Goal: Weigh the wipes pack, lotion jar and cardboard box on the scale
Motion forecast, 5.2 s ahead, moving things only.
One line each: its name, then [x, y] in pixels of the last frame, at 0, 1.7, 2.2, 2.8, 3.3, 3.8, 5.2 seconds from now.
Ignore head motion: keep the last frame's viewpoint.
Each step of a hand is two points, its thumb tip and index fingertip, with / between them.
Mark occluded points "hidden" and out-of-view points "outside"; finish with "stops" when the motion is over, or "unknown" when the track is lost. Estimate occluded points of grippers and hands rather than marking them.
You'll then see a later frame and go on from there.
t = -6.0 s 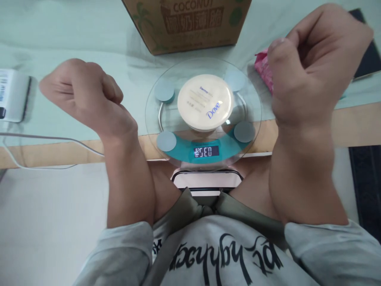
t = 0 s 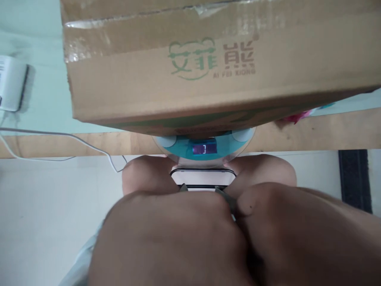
brown cardboard box: [214, 64] hidden hidden [190, 25] stops
pink wipes pack with white lid: [301, 116] [301, 116] [301, 116] [301, 116] [293, 71] [293, 56] [213, 102]

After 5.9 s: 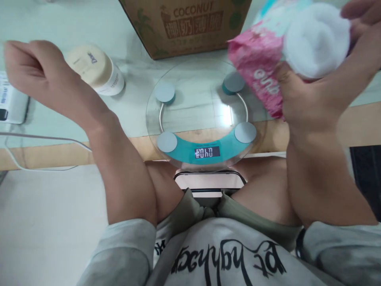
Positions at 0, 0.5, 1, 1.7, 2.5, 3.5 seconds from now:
cream Dove lotion jar: [95, 70] [119, 64] [152, 57] [213, 92] stops
pink wipes pack with white lid: [257, 86] [307, 66] stops

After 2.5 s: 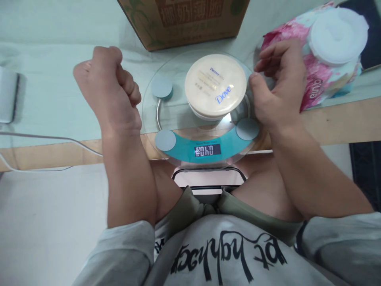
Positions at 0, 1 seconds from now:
left hand: [119, 59]/[90, 77] [146, 40]/[148, 45]

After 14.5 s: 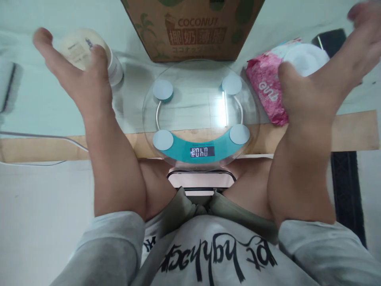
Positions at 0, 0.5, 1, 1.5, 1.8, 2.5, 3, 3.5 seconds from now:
cream Dove lotion jar: [86, 54] [141, 73] [211, 98] [209, 101] stops
right hand: [278, 68]/[333, 16] [256, 74]/[275, 32] [243, 83]/[258, 51] [238, 83]/[248, 68] [239, 87]/[248, 74] [241, 92]/[247, 75] [240, 90]/[246, 75] [244, 93]/[251, 77]

